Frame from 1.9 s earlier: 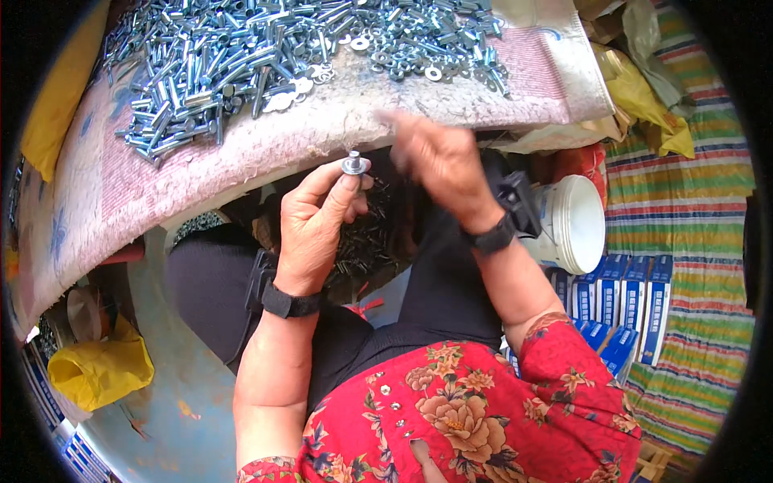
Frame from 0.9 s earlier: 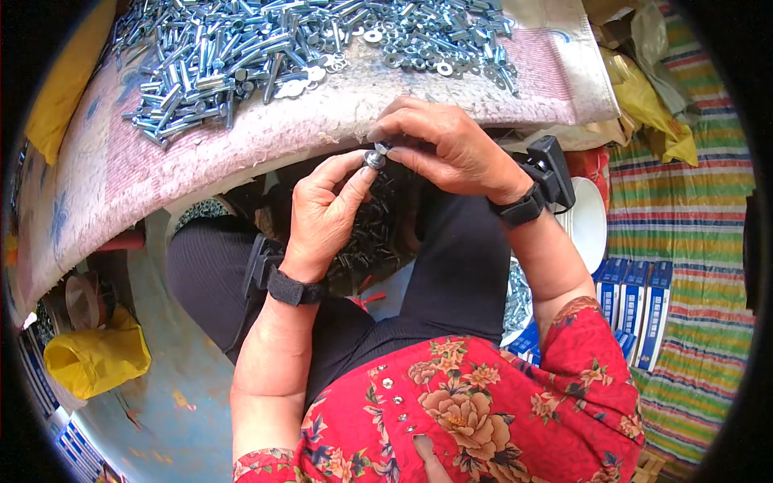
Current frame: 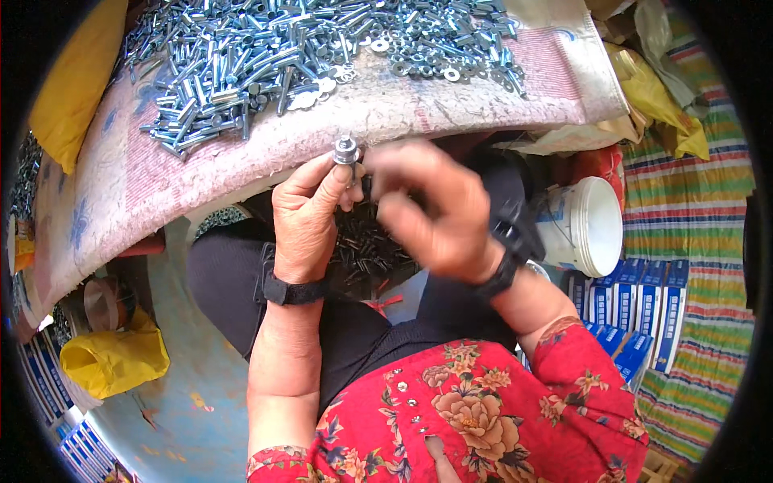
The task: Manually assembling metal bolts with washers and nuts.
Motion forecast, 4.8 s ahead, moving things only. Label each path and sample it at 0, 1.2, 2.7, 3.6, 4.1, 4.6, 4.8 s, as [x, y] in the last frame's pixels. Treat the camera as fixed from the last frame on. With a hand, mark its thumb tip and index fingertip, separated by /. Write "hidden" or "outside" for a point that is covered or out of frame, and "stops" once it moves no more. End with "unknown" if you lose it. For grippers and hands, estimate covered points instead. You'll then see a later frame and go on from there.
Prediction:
steel bolt: hidden hidden [362, 128] [294, 130] [308, 129] [319, 136] [350, 138]
steel tube sleeve: hidden hidden [381, 104] [294, 130] [312, 142] [321, 149] [348, 149]
left hand: [347, 169]/[352, 151] [246, 106]/[239, 108] [352, 145]/[357, 129] [302, 142]/[305, 114] [308, 142]/[321, 130] [316, 146]/[331, 134] [350, 156]/[359, 143]
right hand: [381, 219]/[365, 182] [400, 200]/[413, 199] [387, 114]/[389, 94] [336, 94]/[336, 86] [370, 72]/[372, 66] [364, 80]/[364, 72] [384, 98]/[374, 93]

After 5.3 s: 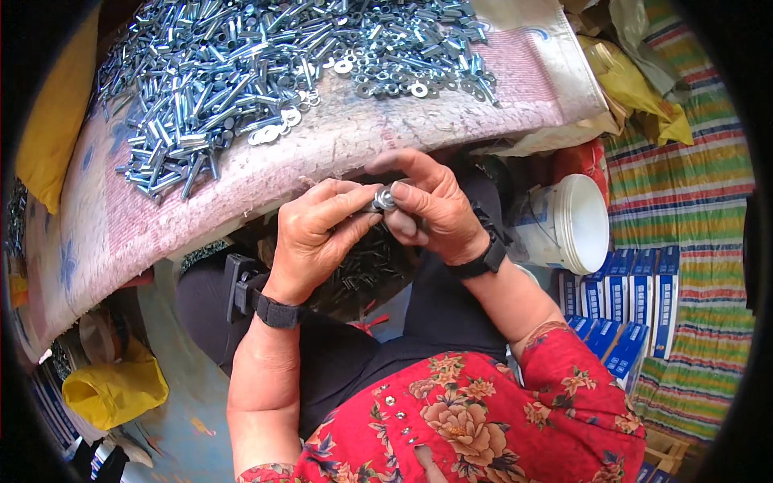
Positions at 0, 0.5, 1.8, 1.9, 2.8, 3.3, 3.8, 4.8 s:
steel bolt: [379, 202] [352, 163] [355, 182] [356, 184] [322, 162] [379, 222] hidden hidden
flat metal washer: [385, 199] [349, 168] [355, 183] [356, 185] [321, 166] hidden hidden hidden
small hex nut: hidden hidden [360, 172] [362, 174] [323, 156] hidden hidden hidden
left hand: [372, 216]/[378, 188] [354, 187]/[358, 172] [344, 198]/[355, 188] [346, 200]/[356, 189] [314, 181]/[328, 177] [369, 226]/[362, 214] [253, 130]/[244, 126] [324, 189]/[326, 182]
right hand: [393, 186]/[366, 167] [386, 93]/[377, 77] [373, 183]/[359, 158] [375, 186]/[363, 163] [352, 250]/[334, 211] [383, 214]/[397, 212] [377, 215]/[387, 212] [367, 140]/[364, 121]

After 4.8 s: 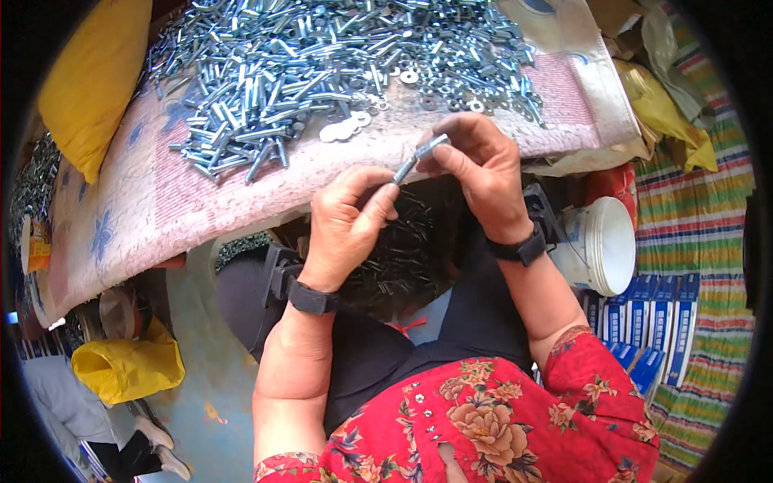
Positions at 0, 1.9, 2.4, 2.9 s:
steel bolt: [403, 171] [319, 165] [392, 174] [441, 195]
steel tube sleeve: [432, 145] [326, 177] [390, 182] hidden
flat metal washer: hidden [341, 127] [408, 157] [447, 194]
left hand: [389, 189]/[390, 183] [308, 165]/[324, 151] [385, 183]/[392, 175] [437, 206]/[438, 189]
right hand: [436, 148]/[434, 131] [351, 135]/[362, 130] [416, 155]/[406, 155] [460, 179]/[441, 178]

